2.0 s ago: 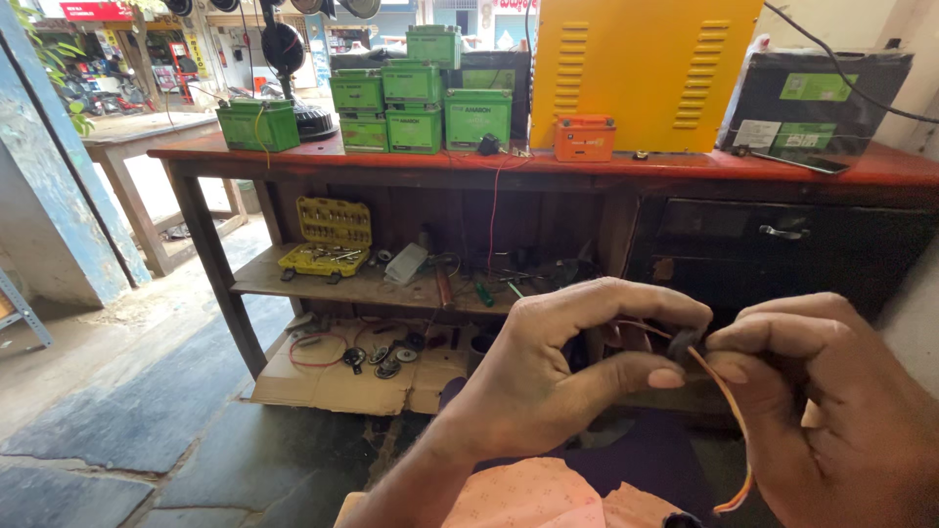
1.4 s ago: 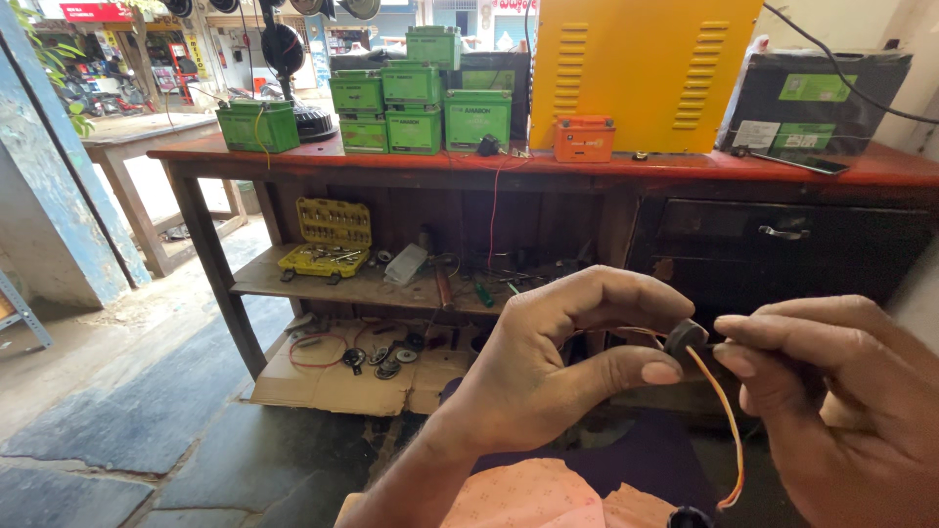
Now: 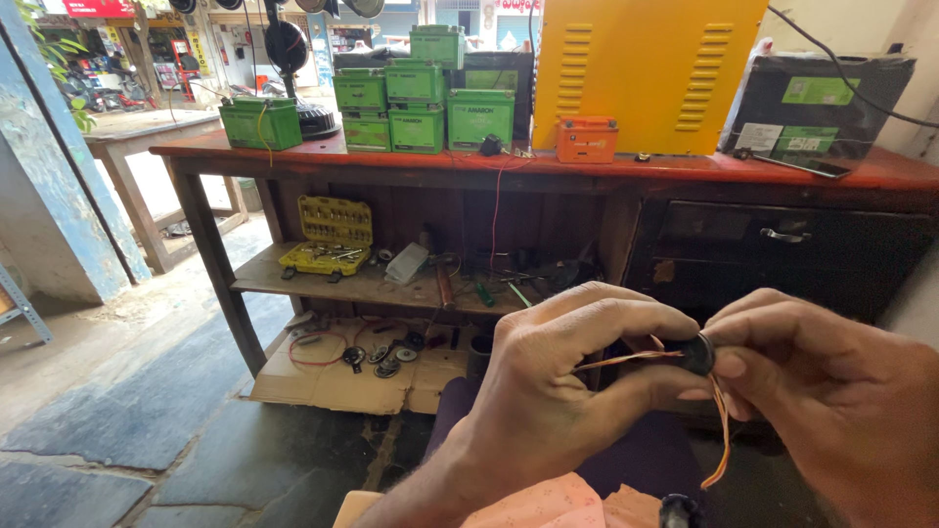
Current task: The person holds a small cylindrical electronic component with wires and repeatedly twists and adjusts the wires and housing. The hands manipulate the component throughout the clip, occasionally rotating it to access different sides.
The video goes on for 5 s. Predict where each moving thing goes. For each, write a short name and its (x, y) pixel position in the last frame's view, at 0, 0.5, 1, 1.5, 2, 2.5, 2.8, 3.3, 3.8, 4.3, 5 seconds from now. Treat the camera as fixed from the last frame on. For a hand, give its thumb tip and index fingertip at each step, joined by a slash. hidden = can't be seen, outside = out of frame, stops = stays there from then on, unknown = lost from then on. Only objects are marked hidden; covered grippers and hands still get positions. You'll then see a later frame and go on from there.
black cylindrical component with wires and round cap: (697, 355) (694, 340) (674, 350) (673, 353) (666, 364) (664, 372) (660, 369) (665, 368) (647, 362) (679, 379) (682, 374)
left hand: (700, 386)/(684, 340) (680, 345)/(679, 323) (659, 345)/(657, 337) (654, 336)/(641, 319) (643, 319)/(630, 311) (637, 322)/(629, 314) (629, 312)/(622, 307) (621, 313)/(641, 316) (614, 303)/(625, 298) (670, 350)/(671, 296) (663, 361)/(673, 320)
right hand: (721, 355)/(707, 346) (714, 343)/(698, 325) (705, 352)/(696, 330) (681, 385)/(679, 312) (663, 387)/(666, 334) (659, 402)/(662, 347) (658, 392)/(678, 354) (667, 401)/(677, 346) (680, 387)/(660, 342) (691, 390)/(691, 360) (688, 358)/(691, 327)

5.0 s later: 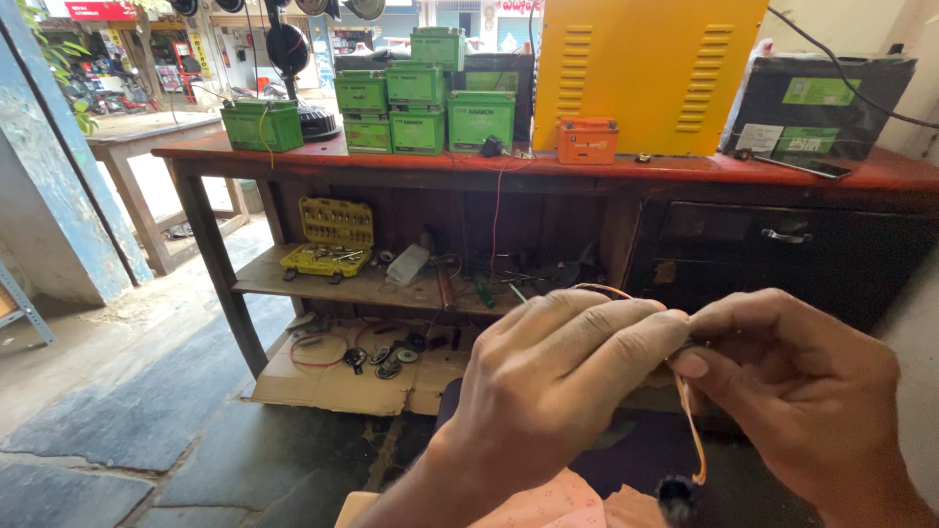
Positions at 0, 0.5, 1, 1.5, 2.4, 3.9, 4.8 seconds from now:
black cylindrical component with wires and round cap: (682, 374) (691, 444) (657, 385) (699, 340) (722, 341) (685, 374) (654, 333)
left hand: (663, 360)/(673, 320) (703, 372)/(671, 335) (548, 258)/(540, 257) (604, 284)/(611, 258) (606, 305)/(617, 280) (630, 307)/(631, 292) (556, 250)/(562, 240)
right hand: (688, 358)/(692, 327) (675, 380)/(672, 352) (680, 374)/(668, 366) (735, 308)/(693, 321) (758, 302)/(718, 323) (712, 339)/(682, 348) (689, 380)/(671, 326)

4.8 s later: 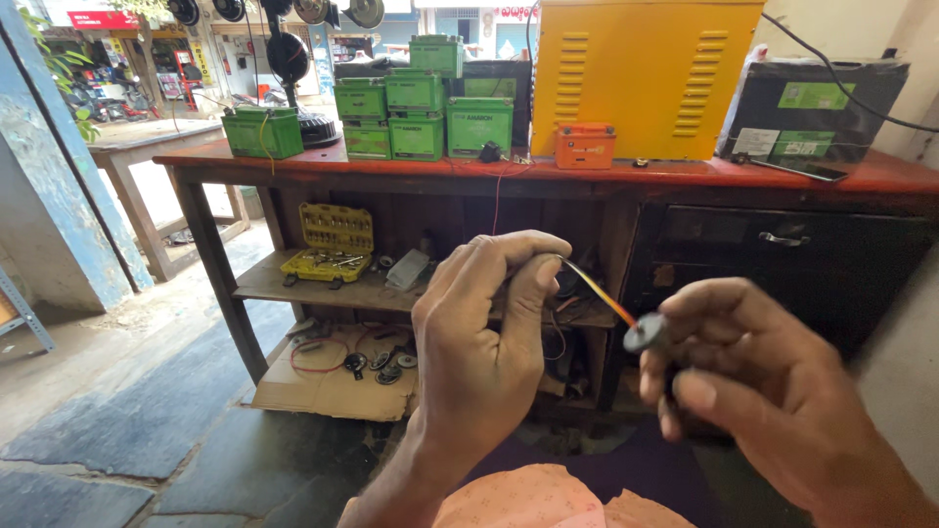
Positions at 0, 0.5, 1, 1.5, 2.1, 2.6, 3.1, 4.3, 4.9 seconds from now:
black cylindrical component with wires and round cap: (651, 337) (697, 336) (682, 341) (683, 350) (683, 353) (686, 355) stops
left hand: (554, 255)/(559, 245) (635, 340)/(620, 272) (653, 362)/(652, 295) (648, 376)/(660, 313) (647, 373)/(667, 315) (647, 374)/(673, 313) (661, 386)/(683, 323) (677, 399)/(675, 325) (678, 402)/(669, 328)
right hand: (687, 384)/(669, 330) (702, 335)/(714, 323) (692, 338)/(712, 327) (680, 355)/(701, 336) (687, 347)/(702, 338) (682, 354)/(695, 336) (684, 360)/(700, 347) stops

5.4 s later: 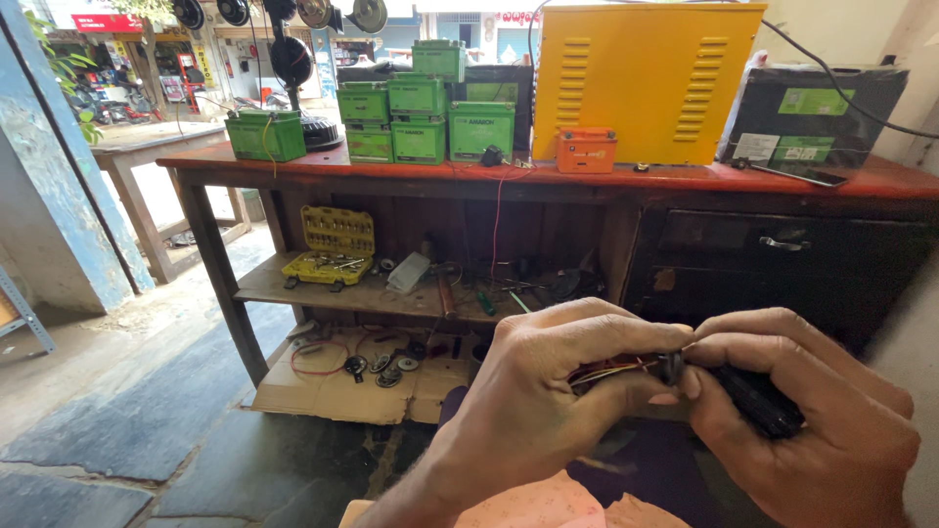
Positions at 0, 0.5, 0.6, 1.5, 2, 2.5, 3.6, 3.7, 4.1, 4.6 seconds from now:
black cylindrical component with wires and round cap: (687, 370) (685, 359) (687, 363) (688, 364) (684, 358) (681, 358) (681, 357) (681, 355) stops
left hand: (664, 391)/(681, 329) (664, 380)/(666, 326) (670, 386)/(678, 324) (660, 358)/(678, 333) (664, 384)/(663, 337) (661, 369)/(668, 358) (657, 386)/(663, 323) (661, 388)/(664, 320) stops
right hand: (682, 368)/(701, 348) (676, 365)/(700, 346) (683, 359)/(702, 345) (679, 366)/(701, 343) (679, 364)/(701, 340) (675, 370)/(695, 342) (675, 358)/(699, 340) (677, 356)/(701, 338) (671, 354)/(693, 339) (670, 354)/(687, 334)

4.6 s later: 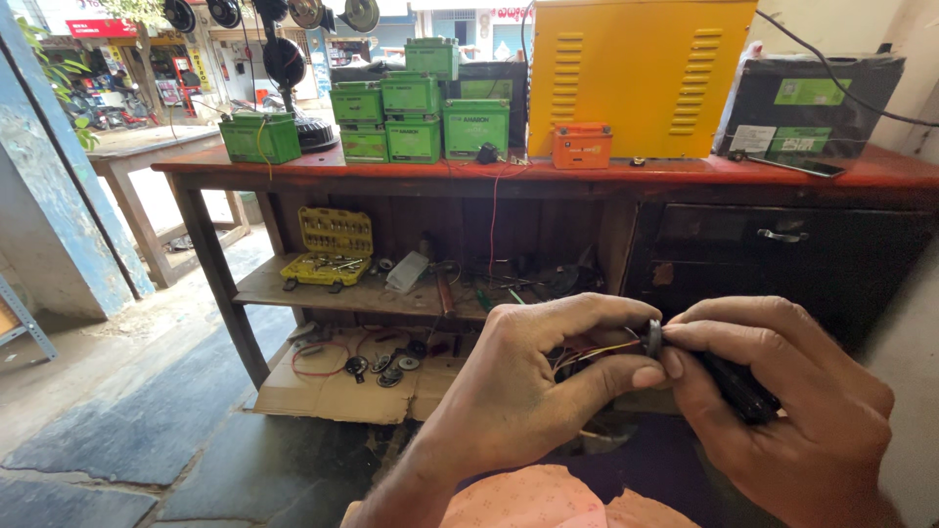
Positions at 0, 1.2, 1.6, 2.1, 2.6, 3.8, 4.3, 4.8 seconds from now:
black cylindrical component with wires and round cap: (673, 345) (673, 346) (673, 346) (671, 348) (681, 351) (656, 342) (656, 340) (650, 337)
left hand: (661, 380)/(655, 319) (657, 379)/(653, 323) (655, 361)/(654, 346) (658, 374)/(653, 310) (656, 380)/(662, 311) (658, 374)/(655, 310) (661, 379)/(656, 309) (669, 379)/(656, 307)

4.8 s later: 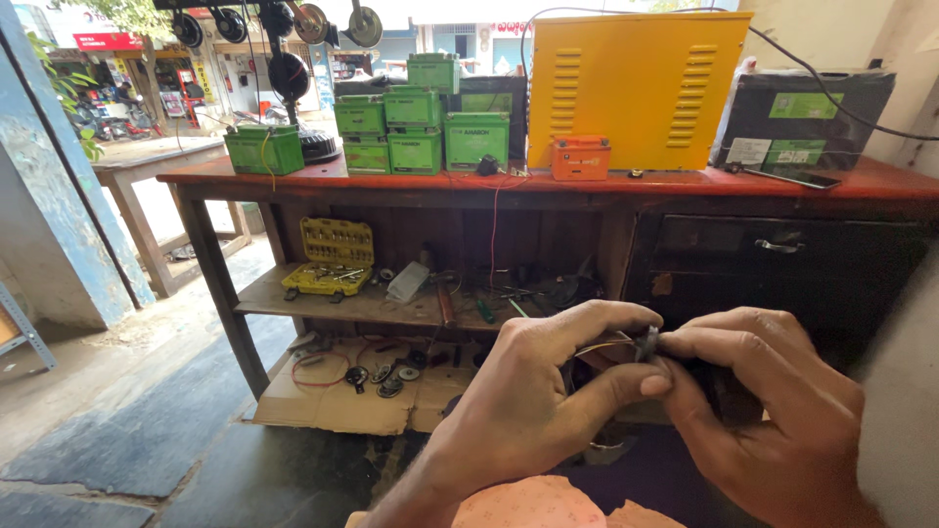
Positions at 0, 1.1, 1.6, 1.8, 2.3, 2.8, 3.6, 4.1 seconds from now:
black cylindrical component with wires and round cap: (648, 346) (642, 350) (647, 352) (647, 351) (655, 357) (655, 363) (670, 351) (671, 342)
left hand: (667, 388)/(654, 317) (640, 382)/(647, 315) (644, 386)/(650, 323) (646, 380)/(652, 315) (639, 384)/(655, 318) (649, 393)/(659, 331) (657, 387)/(663, 314) (642, 369)/(645, 305)
right hand: (654, 365)/(677, 342) (652, 369)/(665, 339) (666, 365)/(677, 340) (667, 363)/(676, 336) (673, 360)/(690, 339) (673, 362)/(686, 351) (681, 369)/(688, 343) (680, 351)/(699, 331)

